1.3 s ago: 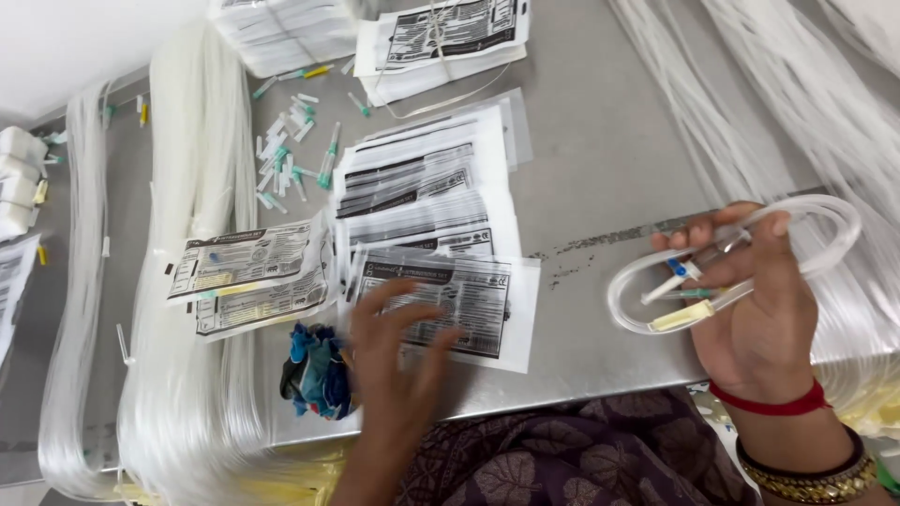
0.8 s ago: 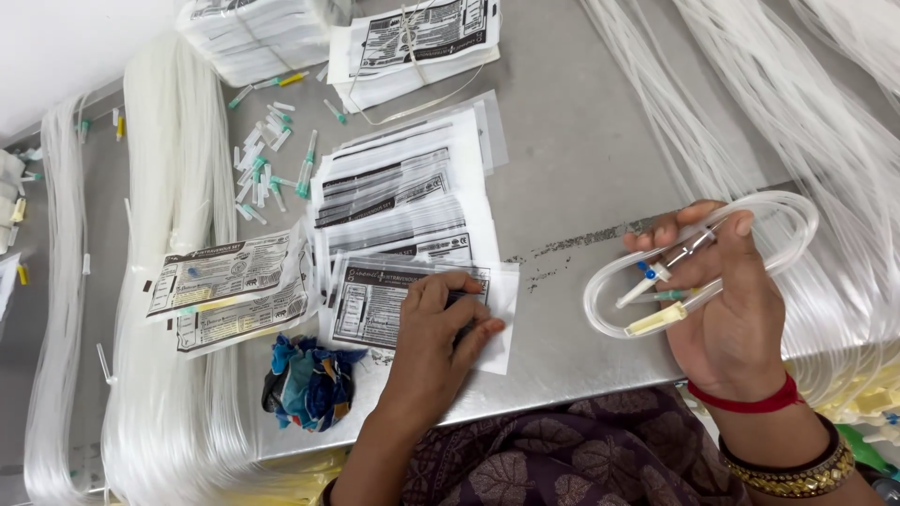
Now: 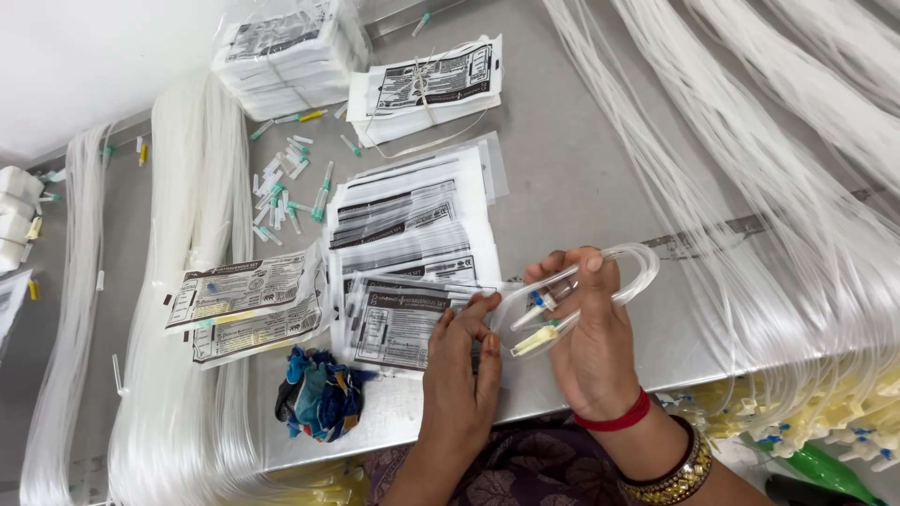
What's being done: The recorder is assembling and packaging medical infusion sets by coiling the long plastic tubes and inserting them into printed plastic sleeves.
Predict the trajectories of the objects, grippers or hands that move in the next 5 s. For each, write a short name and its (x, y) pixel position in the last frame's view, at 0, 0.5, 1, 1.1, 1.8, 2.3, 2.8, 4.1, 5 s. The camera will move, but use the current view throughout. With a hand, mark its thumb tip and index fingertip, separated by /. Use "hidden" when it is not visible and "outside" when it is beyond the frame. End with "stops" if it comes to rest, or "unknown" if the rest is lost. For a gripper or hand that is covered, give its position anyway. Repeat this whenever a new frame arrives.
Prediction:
coiled clear infusion set: (577, 298) (555, 321) (527, 343) (503, 368) (468, 436) (441, 419) (399, 425) (155, 344) (184, 332)
printed plastic sleeve: (418, 326) (426, 357) (428, 406) (412, 403) (370, 448) (355, 420) (347, 423) (153, 345) (175, 332)
left hand: (492, 335)/(494, 322) (501, 348)/(500, 349) (494, 363)/(499, 362) (484, 364)/(486, 365) (453, 409)/(452, 402) (433, 422)/(431, 410) (423, 417)/(423, 408) (233, 306)/(219, 282) outside/(470, 489)
right hand: (598, 259)/(564, 258) (576, 292)/(539, 275) (527, 335)/(547, 263) (545, 339)/(575, 253) (538, 447)/(507, 424) (504, 457)/(484, 440) (492, 415)/(483, 395) (694, 438)/(665, 411) (552, 362)/(540, 335)

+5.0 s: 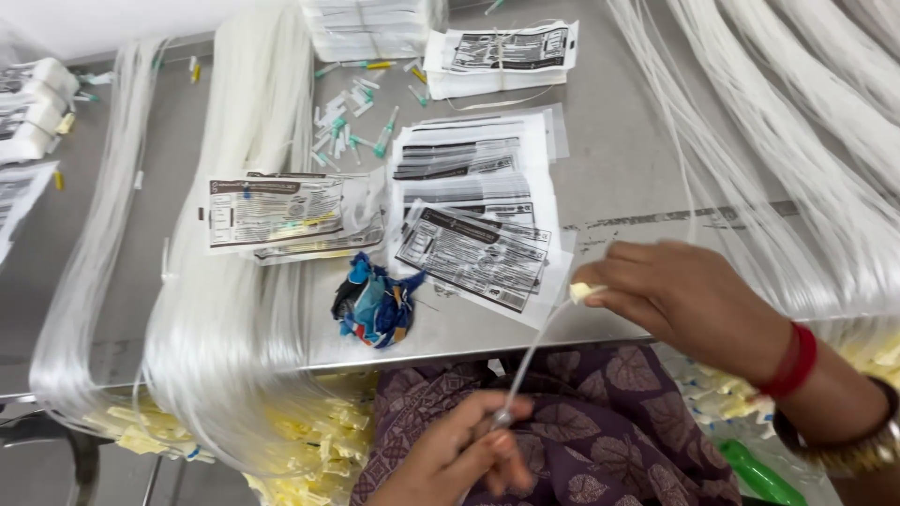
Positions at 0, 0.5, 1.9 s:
clear infusion tube with yellow clamp: (537, 342) (535, 478) (497, 381)
left hand: (505, 435)/(519, 408) (478, 381)/(491, 389) (306, 372)/(346, 392)
right hand: (605, 304)/(590, 285) (589, 474)/(594, 462) (593, 365)/(569, 376)

